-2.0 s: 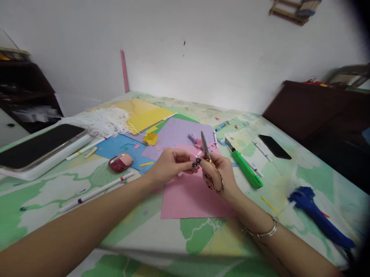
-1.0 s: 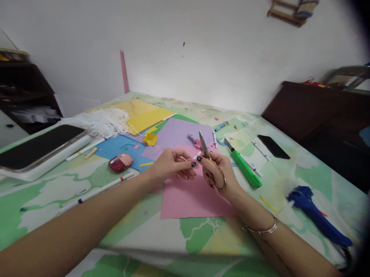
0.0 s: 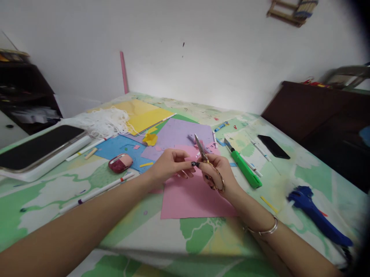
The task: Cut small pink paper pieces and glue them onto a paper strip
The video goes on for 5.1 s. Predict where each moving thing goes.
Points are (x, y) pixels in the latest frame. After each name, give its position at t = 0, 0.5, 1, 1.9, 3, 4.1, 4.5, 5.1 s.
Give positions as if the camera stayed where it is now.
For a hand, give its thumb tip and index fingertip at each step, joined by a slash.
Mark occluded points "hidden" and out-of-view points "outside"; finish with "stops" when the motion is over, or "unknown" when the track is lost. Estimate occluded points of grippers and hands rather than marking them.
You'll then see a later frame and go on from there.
gold-handled scissors: (206, 160) (207, 160) (199, 162) (198, 162) (200, 163) (201, 164) (201, 164) (204, 161)
small pink paper petal cutout: (195, 162) (194, 158) (191, 149) (190, 151) (191, 153) (188, 155) (187, 156) (193, 165)
left hand: (198, 163)/(195, 166) (194, 158)/(192, 160) (193, 152)/(192, 152) (195, 155)/(195, 157) (194, 156)/(194, 155) (191, 158)/(191, 157) (190, 160)/(189, 160) (192, 175)/(197, 160)
right hand: (197, 163)/(199, 165) (196, 161)/(201, 166) (188, 170)/(198, 170) (185, 171)/(198, 169) (187, 167)/(201, 171) (190, 169)/(203, 171) (190, 170)/(205, 173) (195, 166)/(195, 167)

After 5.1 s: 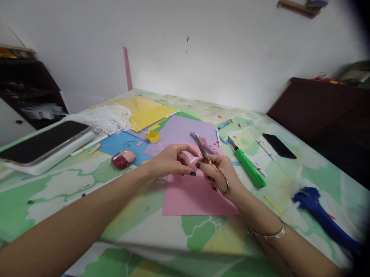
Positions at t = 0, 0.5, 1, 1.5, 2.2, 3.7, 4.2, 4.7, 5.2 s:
gold-handled scissors: (207, 159) (214, 158) (216, 157) (203, 159) (203, 160) (204, 162) stops
small pink paper petal cutout: (195, 163) (196, 161) (192, 153) (194, 148) (193, 147) (192, 148) (190, 149) (188, 150) (187, 152)
left hand: (194, 173)/(199, 158) (198, 158)/(200, 172) (195, 151)/(194, 153) (193, 149)/(194, 151) (194, 149)/(196, 151) (193, 149)/(195, 150) (192, 150)/(194, 152) (190, 152)/(193, 154) (186, 155)/(190, 155)
right hand: (198, 163)/(197, 165) (203, 161)/(200, 160) (204, 157)/(209, 163) (194, 166)/(205, 168) (195, 166)/(204, 169) (197, 164)/(206, 171) stops

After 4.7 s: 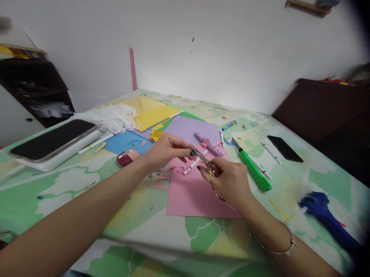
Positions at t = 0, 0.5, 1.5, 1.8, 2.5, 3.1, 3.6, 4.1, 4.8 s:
small pink paper petal cutout: (193, 151) (191, 152) (193, 152) (200, 157) (202, 154) (204, 158) (201, 155) (198, 155) (200, 168)
small pink paper petal cutout: hidden hidden hidden hidden hidden hidden hidden (205, 156) (198, 173)
left hand: (195, 153)/(197, 154) (191, 155)/(194, 156) (195, 150)/(194, 151) (200, 156)/(201, 156) (201, 156)/(202, 148) (204, 162)/(204, 160) (200, 155)/(199, 155) (199, 156)/(198, 154) (167, 163)/(167, 160)
right hand: (203, 167)/(212, 174) (203, 167)/(212, 174) (212, 165)/(208, 168) (204, 158)/(200, 161) (207, 159)/(207, 154) (204, 162)/(204, 155) (208, 160)/(206, 150) (211, 159)/(208, 149) (205, 168)/(202, 164)

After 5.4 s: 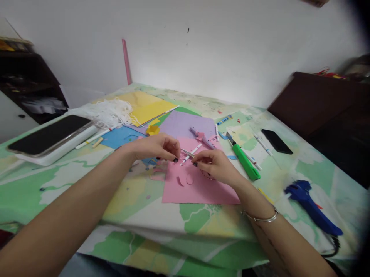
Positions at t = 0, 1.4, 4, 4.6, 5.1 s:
blue hot glue gun: (310, 205) (306, 198) outside outside outside
small pink paper petal cutout: (180, 159) (183, 166) (202, 265) (200, 266) (199, 265)
left hand: (176, 161)/(178, 160) (185, 162)/(185, 160) outside outside outside
right hand: (197, 165)/(192, 165) (294, 202)/(310, 200) outside outside outside

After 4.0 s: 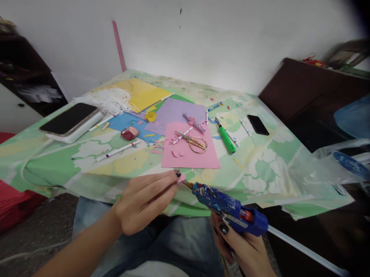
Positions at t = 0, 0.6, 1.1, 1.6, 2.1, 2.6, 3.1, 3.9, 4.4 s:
blue hot glue gun: (230, 210) (231, 210) (231, 211) (255, 193) (259, 160) (261, 167) stops
small pink paper petal cutout: (182, 178) (180, 178) (180, 178) (177, 180) (168, 181) (161, 185) (165, 181) (169, 182) (169, 178)
small pink paper petal cutout: (177, 153) (177, 153) (177, 153) (177, 153) (177, 153) (177, 153) (177, 152) (177, 171) (166, 170)
left hand: (162, 195)/(179, 187) (162, 196)/(180, 189) (163, 196)/(179, 188) (166, 183)/(175, 181) (161, 178)/(167, 179) (154, 183)/(160, 182) (159, 180)/(163, 178) (164, 181)/(167, 181) (164, 177)/(168, 177)
right hand: (219, 223)/(216, 236) (219, 223)/(215, 234) (220, 223)/(219, 237) (242, 190)/(246, 186) (256, 163)/(259, 154) (186, 152)/(183, 148) (182, 153)/(182, 149) (181, 176)/(177, 173) (182, 175)/(171, 170)

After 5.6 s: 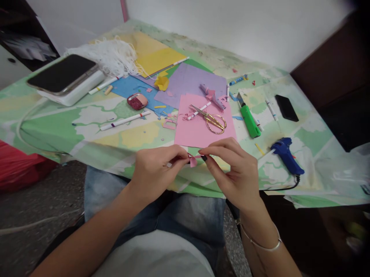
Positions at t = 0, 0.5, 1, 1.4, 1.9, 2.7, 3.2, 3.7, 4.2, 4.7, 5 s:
small pink paper petal cutout: (193, 162) (194, 159) (196, 176) (195, 167) (193, 165) (193, 163) (193, 167) (195, 167) (193, 158) (193, 155) (192, 150)
small pink paper petal cutout: (199, 155) (202, 153) (208, 147) (203, 157) (199, 160) (197, 160) (194, 158) (200, 156) (210, 159) (216, 160) (215, 152)
left hand: (186, 156)/(189, 160) (188, 158)/(191, 162) (190, 167)/(193, 172) (189, 161)/(192, 164) (187, 158)/(189, 163) (187, 158)/(190, 162) (183, 164)/(194, 167) (182, 168)/(198, 170) (189, 160)/(190, 156) (191, 160)/(188, 161) (188, 154)/(185, 153)
right hand: (209, 158)/(199, 153) (214, 153)/(203, 149) (219, 148)/(211, 145) (212, 158)/(202, 154) (209, 160)/(198, 157) (209, 160)/(198, 158) (207, 177)/(198, 167) (204, 174)/(199, 168) (209, 164)/(208, 162) (207, 160)/(209, 158) (209, 157)/(215, 145)

